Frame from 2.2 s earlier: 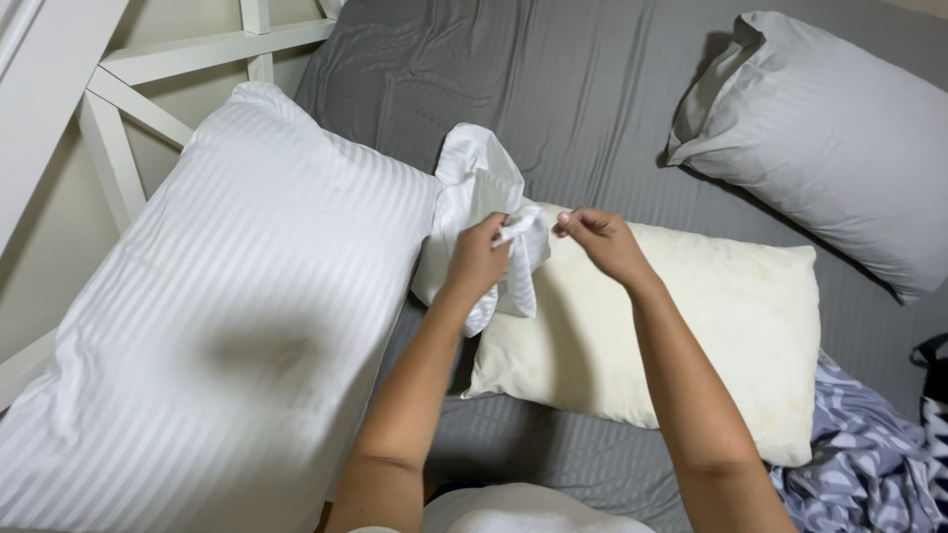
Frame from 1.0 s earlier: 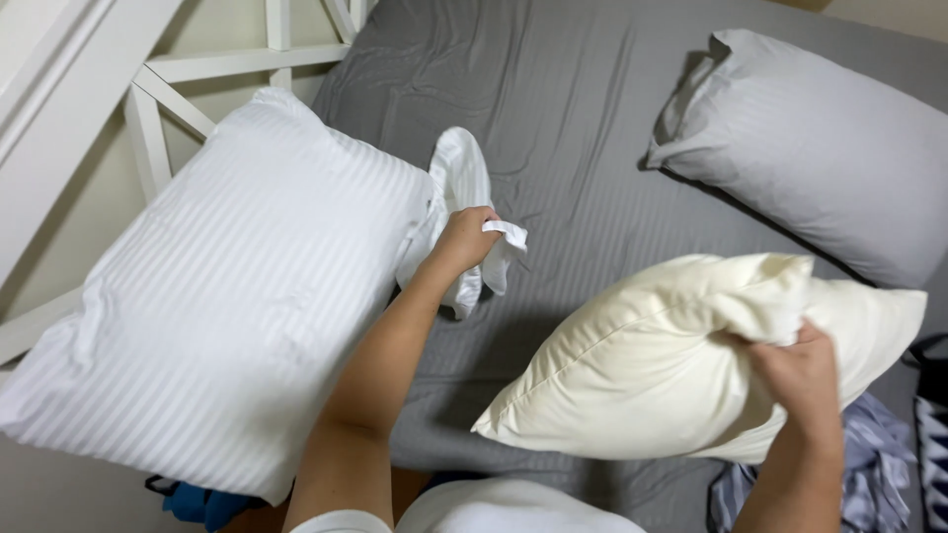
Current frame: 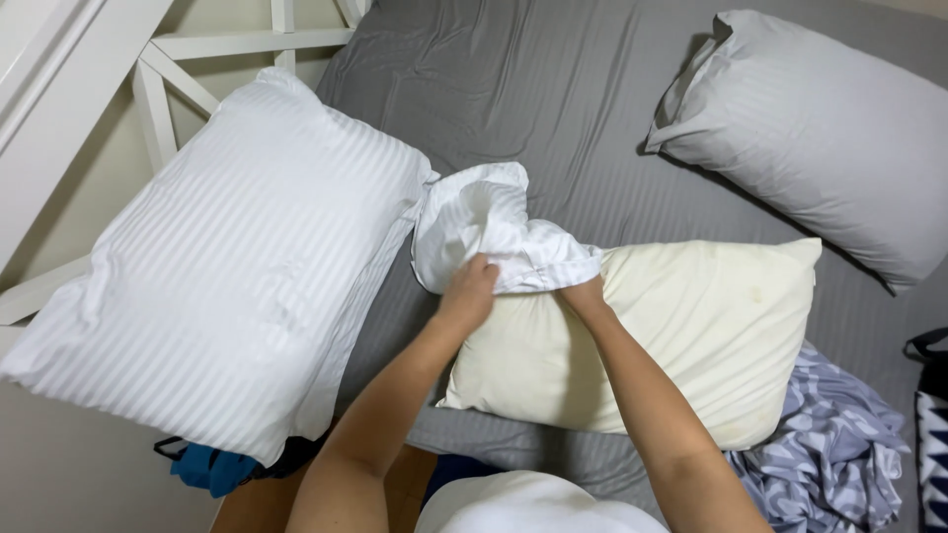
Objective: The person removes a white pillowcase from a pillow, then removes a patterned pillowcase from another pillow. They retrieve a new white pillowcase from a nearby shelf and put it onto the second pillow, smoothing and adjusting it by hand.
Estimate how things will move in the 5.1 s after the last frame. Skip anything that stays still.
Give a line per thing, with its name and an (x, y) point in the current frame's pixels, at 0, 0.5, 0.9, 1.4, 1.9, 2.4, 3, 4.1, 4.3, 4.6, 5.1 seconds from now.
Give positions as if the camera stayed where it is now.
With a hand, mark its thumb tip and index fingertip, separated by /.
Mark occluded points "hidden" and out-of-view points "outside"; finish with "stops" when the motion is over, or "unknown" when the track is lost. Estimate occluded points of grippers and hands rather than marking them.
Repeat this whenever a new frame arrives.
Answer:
cream pillow: (634, 341) (634, 316) (625, 302) (620, 317) (654, 301) (675, 309) (643, 291) (639, 252) stops
white striped pillowcase: (489, 234) (484, 220) (475, 203) (472, 195) (466, 197) (519, 219) (495, 207) (482, 178) stops
left hand: (490, 281)/(494, 273) (557, 240)/(554, 221) (499, 245)/(495, 226) (488, 216)/(488, 205) (510, 219)/(505, 215) (637, 275)/(645, 251) (497, 262)/(498, 251) (507, 194)/(500, 189) (508, 183)/(493, 178) (477, 172)/(480, 178) (496, 172)/(494, 177)
right hand: (547, 264)/(557, 247) (550, 267)/(556, 256) (533, 258)/(536, 244) (536, 258)/(562, 233) (594, 233)/(608, 231) (598, 259)/(596, 244) (526, 313)/(535, 288) (601, 284)/(592, 286) stops

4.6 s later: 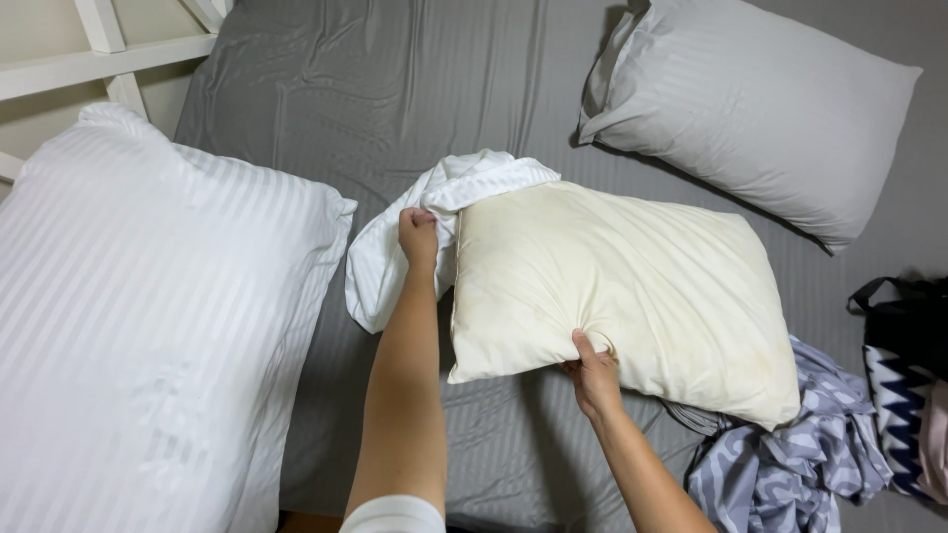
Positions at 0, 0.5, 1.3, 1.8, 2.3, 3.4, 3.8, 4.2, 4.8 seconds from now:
cream pillow: (616, 289) (621, 290) (659, 314) (673, 378) (633, 413) (567, 381) (562, 356) (591, 399) (713, 470)
white striped pillowcase: (422, 215) (421, 214) (461, 282) (483, 369) (486, 379) (400, 368) (403, 349) (417, 379) (477, 365)
left hand: (421, 209)/(425, 213) (443, 205)/(441, 211) (537, 407)/(517, 374) (550, 433)/(542, 417) (553, 512)/(546, 487) (467, 356)/(432, 347) (467, 337)/(452, 326) (493, 334)/(457, 333) (552, 401)/(531, 371)
right hand: (579, 332)/(570, 327) (583, 332)/(572, 330) (585, 337)/(565, 332) (572, 399)/(549, 414) (542, 404)/(508, 394) (553, 294)/(550, 285) (527, 248)/(535, 233) (540, 329)/(546, 316) (629, 434)/(642, 383)

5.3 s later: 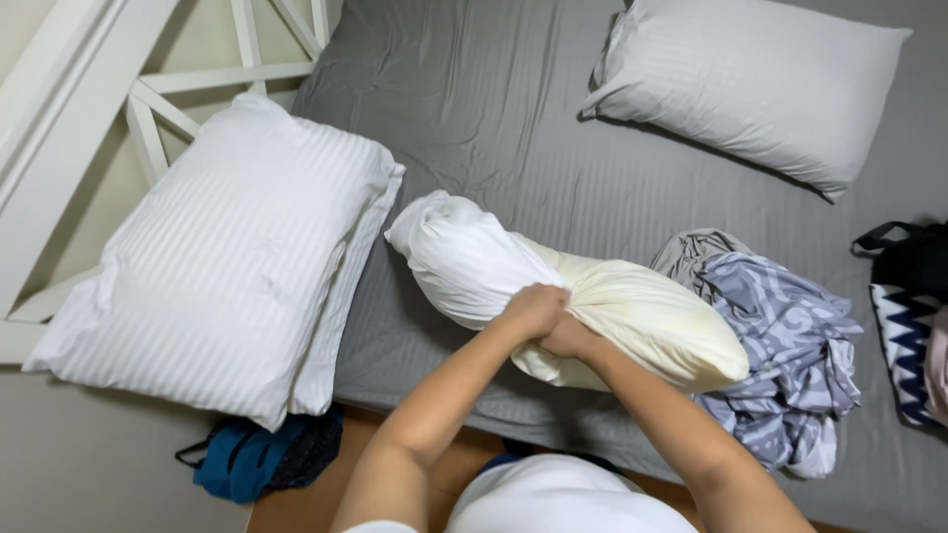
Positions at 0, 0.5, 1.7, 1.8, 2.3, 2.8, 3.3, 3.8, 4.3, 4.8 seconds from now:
cream pillow: (585, 308) (601, 305) (625, 271) (631, 264) (627, 264) (616, 260) (597, 237) (585, 212) (596, 191) (686, 272)
white striped pillowcase: (467, 259) (452, 269) (506, 258) (504, 255) (512, 255) (492, 245) (484, 203) (491, 194) (471, 185) (490, 223)
left hand: (558, 305)/(565, 303) (527, 256)/(527, 258) (602, 264)/(597, 247) (589, 264)/(579, 244) (620, 273)/(616, 255) (546, 313)/(531, 301) (543, 224)/(544, 235) (509, 271)/(501, 266) (492, 237)/(474, 230) (543, 223)/(540, 217)
right hand: (533, 336)/(526, 312) (562, 332)/(548, 295) (577, 287)/(574, 275) (587, 278)/(576, 263) (601, 320)/(604, 263) (597, 241)/(607, 239) (620, 168)/(630, 173) (567, 293)/(554, 323) (610, 209)/(609, 219) (700, 208)/(696, 227)

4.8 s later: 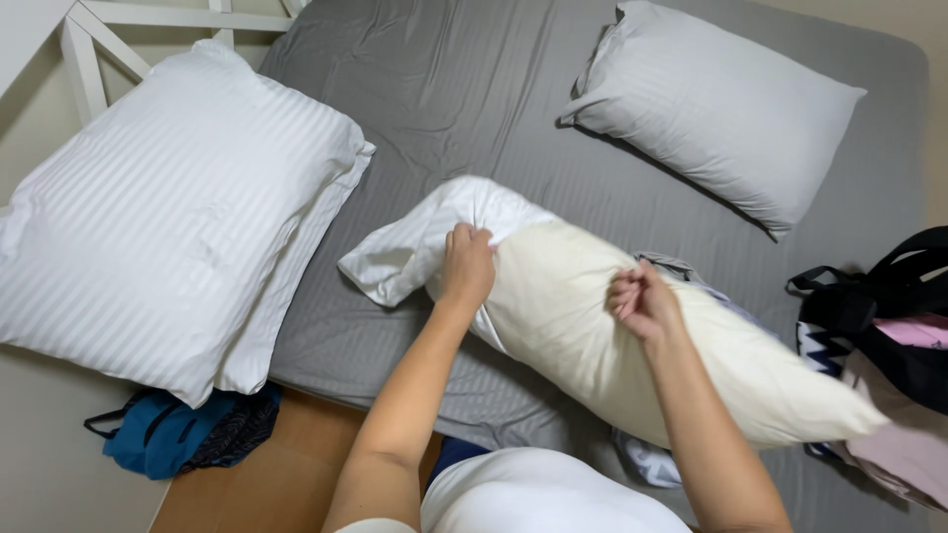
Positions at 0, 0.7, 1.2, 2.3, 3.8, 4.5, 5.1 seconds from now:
cream pillow: (622, 318) (624, 350) (609, 359) (616, 349) (597, 368) (595, 337) (577, 322)
white striped pillowcase: (437, 237) (491, 280) (484, 297) (482, 299) (471, 285) (476, 253) (464, 272)
left hand: (491, 246)/(490, 240) (598, 299)/(594, 286) (605, 312)/(605, 311) (445, 261)/(441, 265) (548, 366)/(524, 330) (537, 283)/(531, 268) (598, 282)/(590, 269)
right hand: (648, 255)/(641, 274) (583, 315)/(583, 315) (560, 351)/(561, 333) (475, 251)/(481, 235) (561, 265)/(564, 259) (587, 321)/(587, 299) (557, 322)/(559, 305)

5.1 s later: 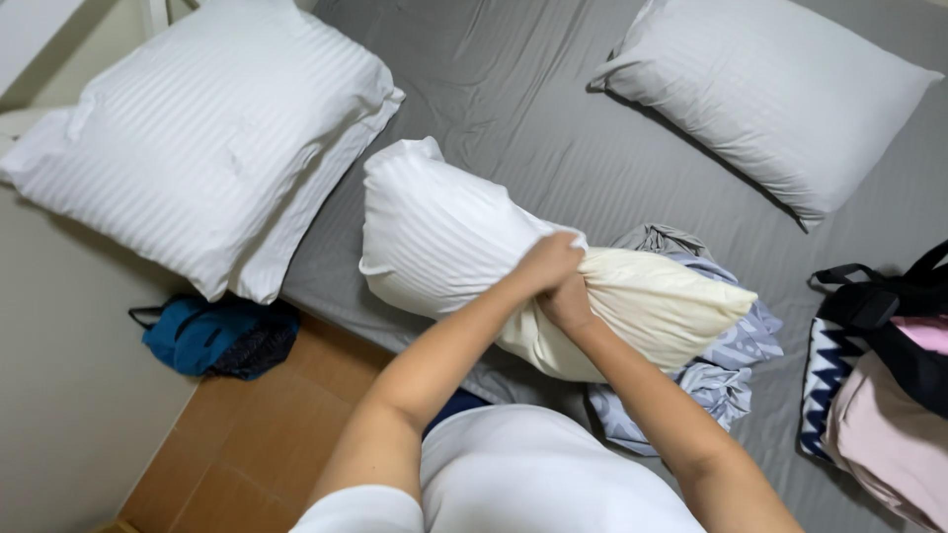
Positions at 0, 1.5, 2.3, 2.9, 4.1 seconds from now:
cream pillow: (555, 289) (566, 263) (555, 252) (543, 226) (580, 283)
white striped pillowcase: (452, 230) (477, 210) (483, 212) (473, 167) (486, 240)
left hand: (580, 251)/(576, 240) (567, 225)/(572, 229) (506, 329)/(484, 313) (508, 223)/(513, 214) (633, 255)/(634, 245)
right hand: (536, 287)/(539, 270) (596, 220)/(597, 218) (562, 320)/(553, 331) (590, 259)/(583, 285) (592, 293)/(587, 272)

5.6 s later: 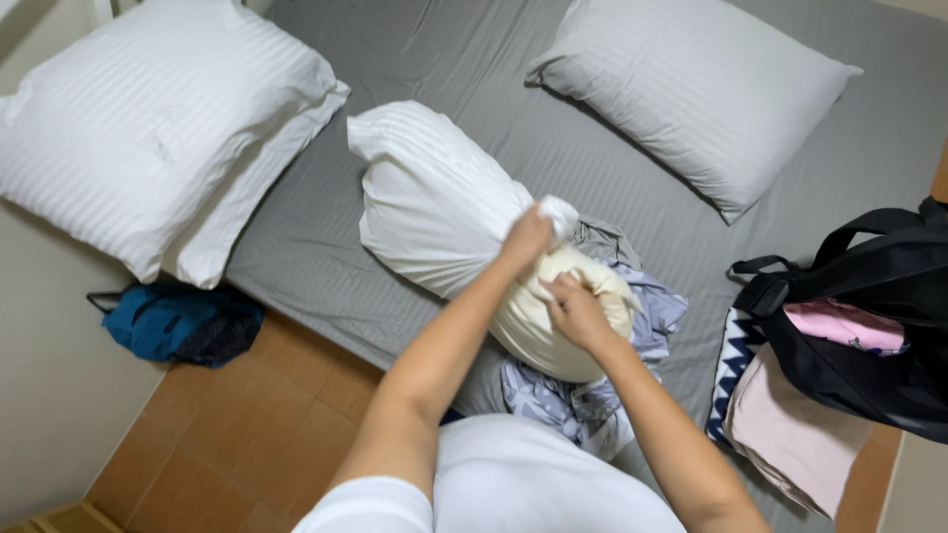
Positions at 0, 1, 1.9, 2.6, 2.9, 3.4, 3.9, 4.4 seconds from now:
cream pillow: (496, 249) (502, 245) (559, 219) (551, 201) (485, 213) (452, 238) (477, 244) (469, 266)
white striped pillowcase: (441, 200) (466, 213) (512, 192) (497, 174) (423, 183) (403, 196) (428, 199) (423, 235)
left hand: (555, 230)/(553, 230) (553, 316)/(556, 316) (506, 289)/(501, 281) (500, 256)/(502, 248) (496, 217)/(505, 213) (506, 257)/(513, 225) (496, 248)/(497, 242) (552, 279)/(547, 270)
right hand: (553, 305)/(543, 288) (569, 268)/(579, 259) (555, 367)/(583, 326) (591, 262)/(594, 256) (561, 256)/(572, 249) (495, 317)/(533, 268) (548, 300)/(543, 282) (528, 335)/(515, 316)

